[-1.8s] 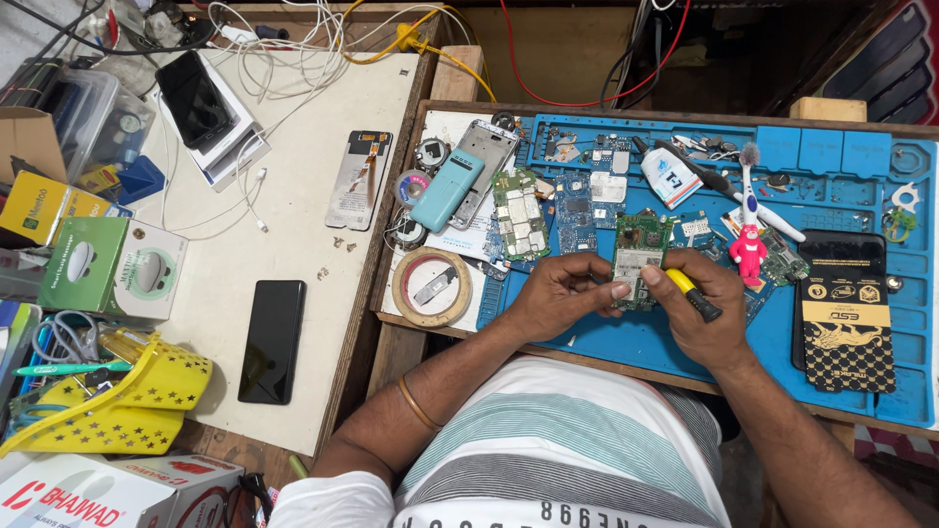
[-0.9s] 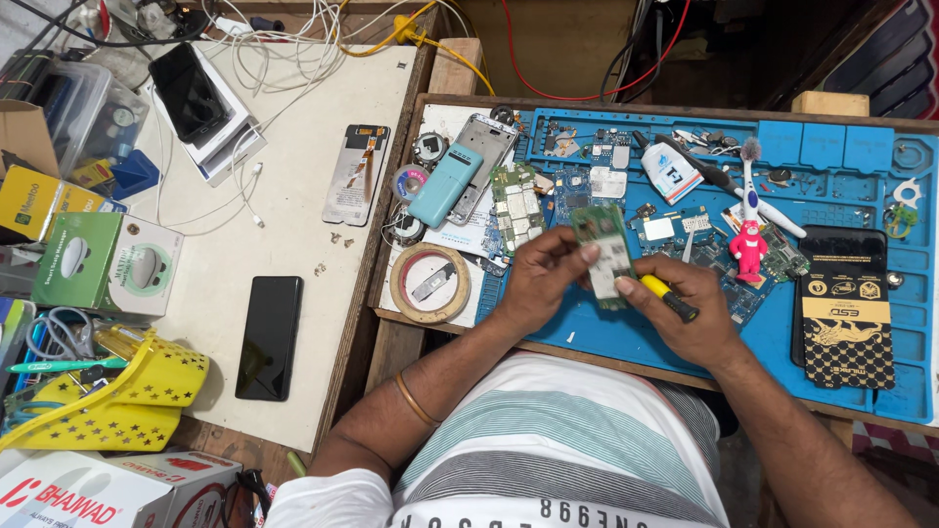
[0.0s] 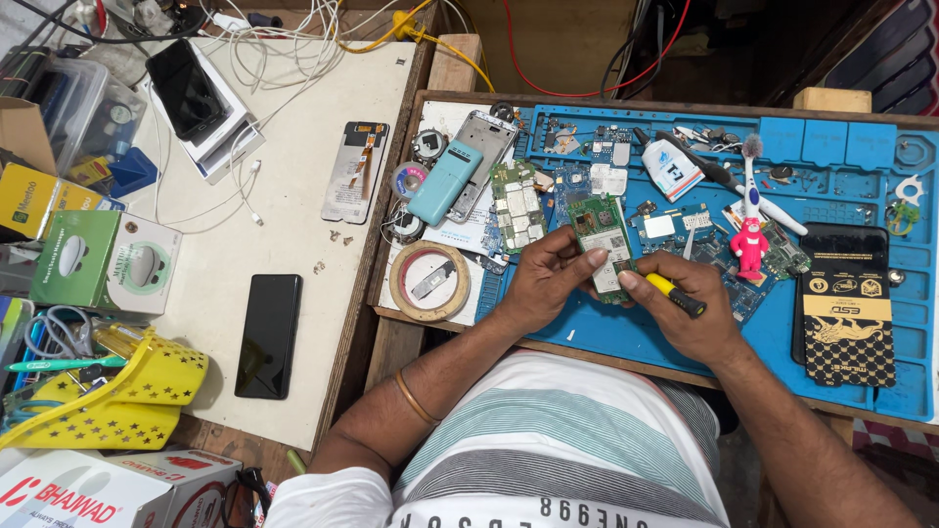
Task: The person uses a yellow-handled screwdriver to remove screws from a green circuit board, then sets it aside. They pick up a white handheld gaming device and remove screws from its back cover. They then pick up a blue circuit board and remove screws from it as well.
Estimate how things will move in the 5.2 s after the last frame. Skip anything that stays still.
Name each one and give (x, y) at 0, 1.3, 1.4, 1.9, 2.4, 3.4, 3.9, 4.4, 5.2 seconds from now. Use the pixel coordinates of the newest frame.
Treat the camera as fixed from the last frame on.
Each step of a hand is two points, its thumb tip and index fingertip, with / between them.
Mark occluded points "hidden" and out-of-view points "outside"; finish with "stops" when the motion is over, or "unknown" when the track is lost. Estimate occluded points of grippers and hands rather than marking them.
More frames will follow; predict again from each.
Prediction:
green phone circuit board with screen and white keypad: (603, 249) (598, 245) (598, 245) (585, 232) (578, 224) (563, 227) (572, 234) (575, 235) (580, 241)
yellow and black screwdriver: (663, 286) (660, 286) (660, 286) (678, 271) (682, 298) (674, 285) (681, 280) stops
left hand: (597, 257)/(608, 247) (589, 248)/(601, 241) (587, 247)/(601, 238) (571, 230)/(589, 225) (571, 237)/(572, 211) (576, 231)/(576, 215) (584, 242)/(582, 216) (587, 243)/(586, 220) (586, 244)/(593, 226)
right hand: (627, 282)/(623, 285) (622, 284)/(625, 286) (622, 282)/(625, 286) (650, 263)/(645, 252) (652, 282)/(649, 263) (647, 273)/(642, 252) (656, 268)/(649, 248) stops

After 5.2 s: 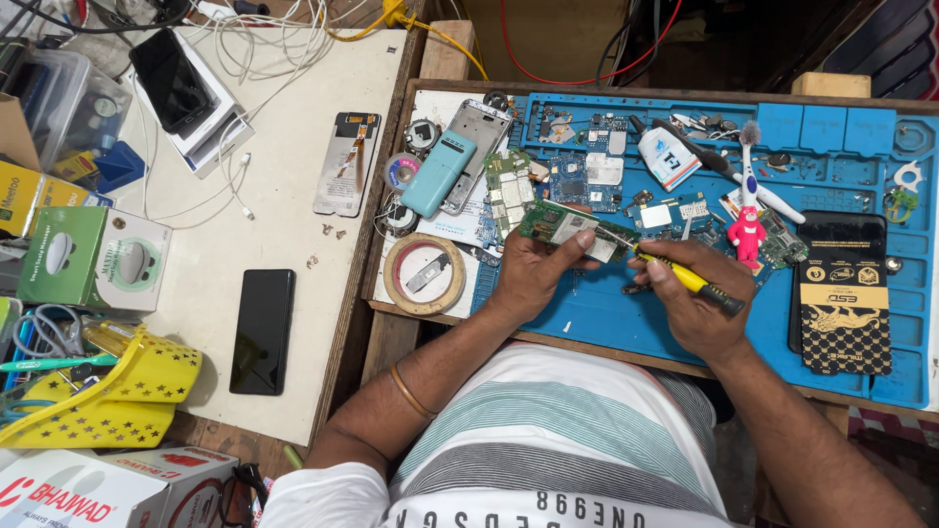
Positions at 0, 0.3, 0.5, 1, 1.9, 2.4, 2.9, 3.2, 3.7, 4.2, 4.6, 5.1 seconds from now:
green phone circuit board with screen and white keypad: (577, 233) (576, 233) (567, 229) (568, 231) (560, 232) (557, 249) (552, 249) (541, 243) (545, 251) stops
yellow and black screwdriver: (681, 273) (682, 271) (686, 271) (682, 274) (670, 277) (686, 273) (685, 273) (677, 274) (657, 295) (657, 300) (664, 292) (654, 292)
left hand: (583, 236)/(589, 217) (580, 235)/(588, 216) (574, 230)/(581, 218) (572, 232)/(577, 213) (554, 212)/(585, 211) (525, 208)/(585, 190) (514, 211)/(569, 175) (504, 196)/(562, 174) (515, 200)/(571, 182) (521, 205)/(579, 189) stops
right hand: (655, 264)/(647, 245) (655, 261)/(649, 243) (663, 259)/(656, 243) (659, 260)/(651, 247) (646, 267)/(636, 254) (665, 263)/(651, 252) (664, 264)/(648, 252) (656, 266)/(641, 254) (636, 292)/(623, 274) (636, 298)/(621, 283) (644, 290)/(629, 277) (631, 292)/(616, 277)

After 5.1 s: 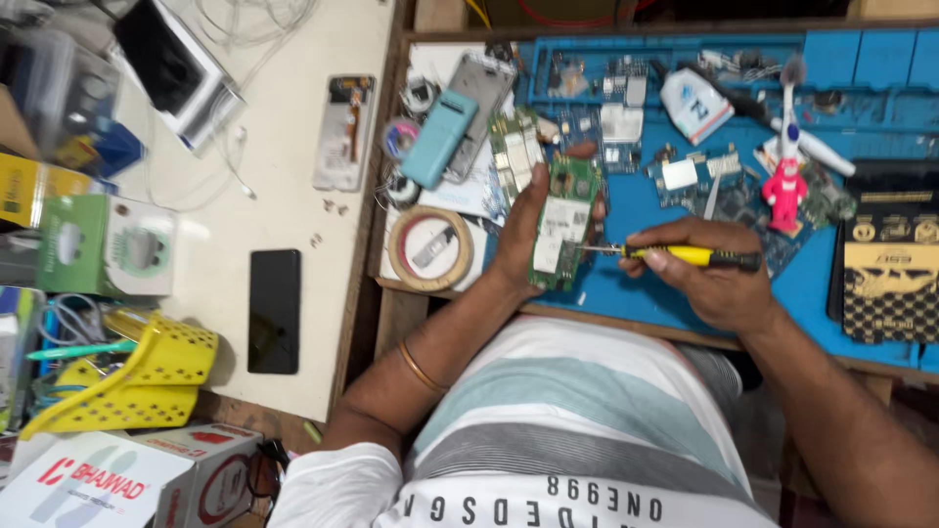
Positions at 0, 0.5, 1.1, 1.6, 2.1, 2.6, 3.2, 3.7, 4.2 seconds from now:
green phone circuit board with screen and white keypad: (563, 220) (565, 221) (562, 217) (555, 214) (559, 218) (575, 212) (596, 228) (609, 243) (674, 198)
yellow and black screwdriver: (676, 255) (670, 251) (673, 247) (679, 263) (674, 262) (693, 228) (656, 252) (669, 241) (733, 223)
left hand: (533, 166)/(592, 148) (535, 164)/(593, 146) (530, 163)/(586, 142) (517, 164)/(572, 137) (524, 166)/(579, 142) (537, 168)/(580, 137) (568, 185)/(610, 154) (590, 204)/(628, 174) (617, 244)/(623, 210)
right hand: (651, 256)/(634, 241) (649, 255)/(630, 243) (652, 249)/(635, 235) (656, 262)/(643, 251) (651, 264)/(635, 253) (673, 227)/(657, 216) (619, 253)/(610, 253) (632, 241)/(621, 237) (699, 205)/(694, 205)

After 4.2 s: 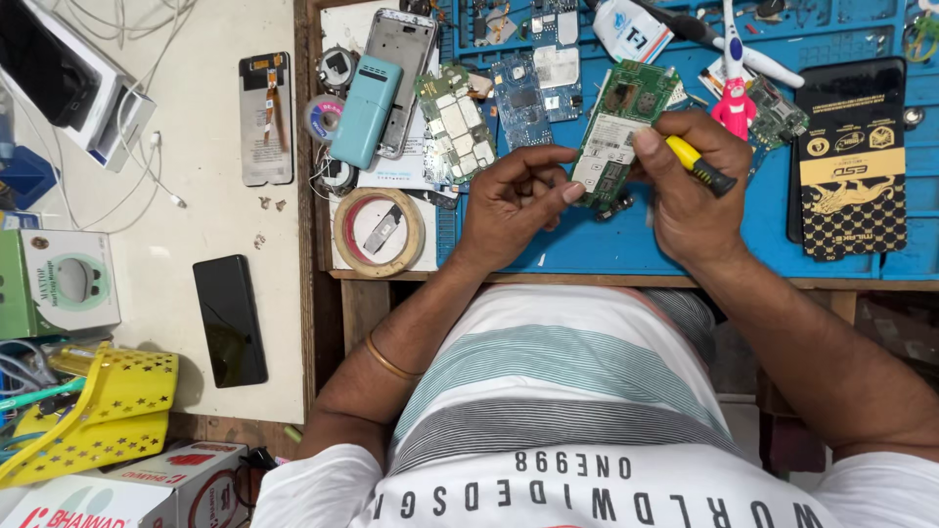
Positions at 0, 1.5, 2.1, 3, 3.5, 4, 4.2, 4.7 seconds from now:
green phone circuit board with screen and white keypad: (622, 135) (615, 144) (606, 147) (614, 140) (626, 131) (596, 166) (594, 164) (598, 154)
yellow and black screwdriver: (685, 153) (682, 154) (671, 153) (678, 144) (693, 141) (661, 174) (658, 170) (665, 161)
left hand: (572, 193)/(573, 156) (585, 194)/(581, 200) (588, 184)/(575, 202) (594, 201)/(589, 190) (593, 214)/(593, 182) (583, 200)/(566, 207) (583, 196)/(558, 208) (565, 182)/(575, 187)
right hand: (648, 139)/(644, 140) (643, 145)/(645, 142) (632, 147)/(627, 145) (648, 135)/(642, 133) (658, 126)/(651, 128) (617, 170)/(622, 167) (613, 167)/(621, 168) (621, 156)/(623, 158)

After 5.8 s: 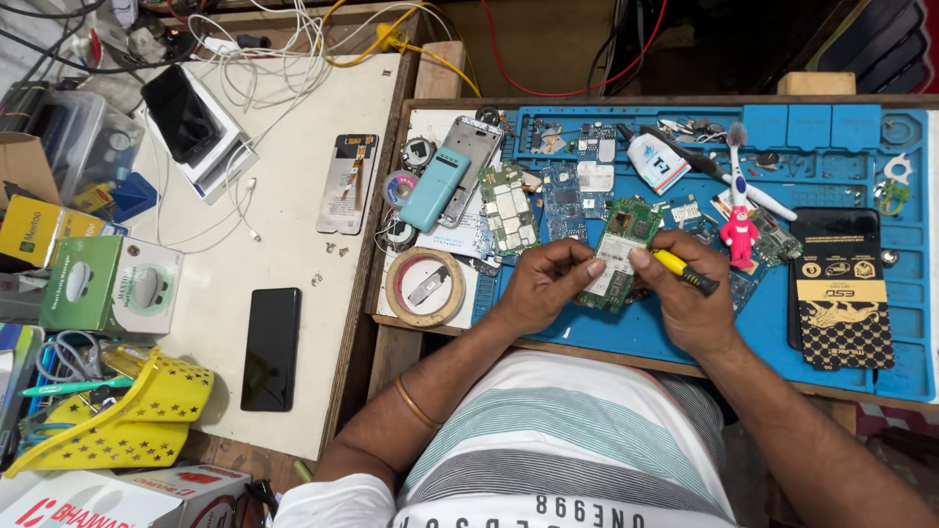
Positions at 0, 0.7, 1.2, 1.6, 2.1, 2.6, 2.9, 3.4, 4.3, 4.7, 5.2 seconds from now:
green phone circuit board with screen and white keypad: (619, 254) (629, 250) (601, 242) (570, 234) (599, 263) (590, 246) (566, 223) (575, 234) (580, 233) (588, 241) (594, 249)
yellow and black screwdriver: (671, 263) (672, 271) (643, 280) (653, 266) (648, 273) (645, 277) (633, 290) (639, 286) (650, 282) (643, 288) (642, 290)
left hand: (598, 269)/(599, 274) (613, 279)/(612, 232) (603, 271)/(601, 228) (550, 223)/(569, 216) (585, 250)/(607, 236) (582, 243)/(591, 232) (551, 223)/(569, 211) (565, 233)/(575, 221) (567, 233)/(579, 216) (576, 242)/(587, 233) (578, 248)/(591, 242)
right hand: (637, 256)/(635, 255) (635, 260)/(638, 260) (612, 282)/(610, 256) (628, 269)/(616, 255) (610, 285)/(617, 271) (611, 282)/(610, 275) (601, 301)/(599, 289) (600, 299)/(604, 280) (616, 281)/(608, 276) (607, 293)/(609, 293) (612, 301)/(611, 307)

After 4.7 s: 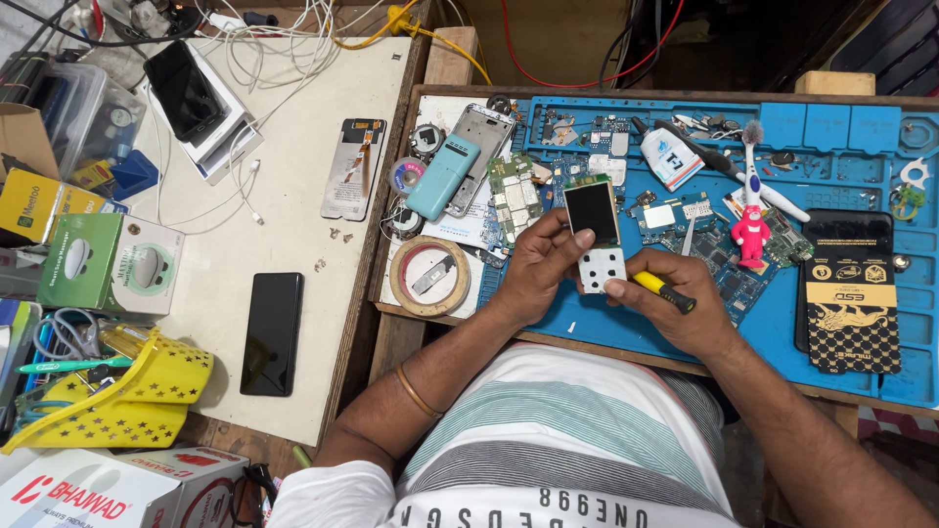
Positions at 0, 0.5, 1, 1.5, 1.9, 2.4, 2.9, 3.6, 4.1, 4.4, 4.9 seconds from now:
green phone circuit board with screen and white keypad: (596, 235) (601, 243) (598, 238) (598, 242) (605, 254) (575, 201) (594, 219) (612, 244) stops
yellow and black screwdriver: (650, 283) (649, 285) (647, 285) (643, 287) (638, 290) (693, 274) (679, 257) (670, 266) (665, 268) (661, 269) (654, 268)
left hand: (584, 235)/(595, 226) (586, 241)/(599, 235) (586, 238)/(599, 231) (584, 240)/(601, 231) (591, 257)/(607, 249) (552, 211)/(570, 201) (591, 249)/(591, 210) (598, 272)/(602, 222) (594, 275)/(599, 219) (598, 284)/(598, 229) (600, 275)/(585, 199)
right hand: (614, 288)/(615, 288) (618, 296)/(617, 301) (615, 309)/(612, 299) (617, 305)/(609, 297) (609, 309)/(598, 289) (682, 269)/(658, 246) (653, 257)/(647, 245) (642, 269)/(642, 263) (633, 272)/(640, 263) (628, 275)/(638, 264) (620, 274)/(626, 263)

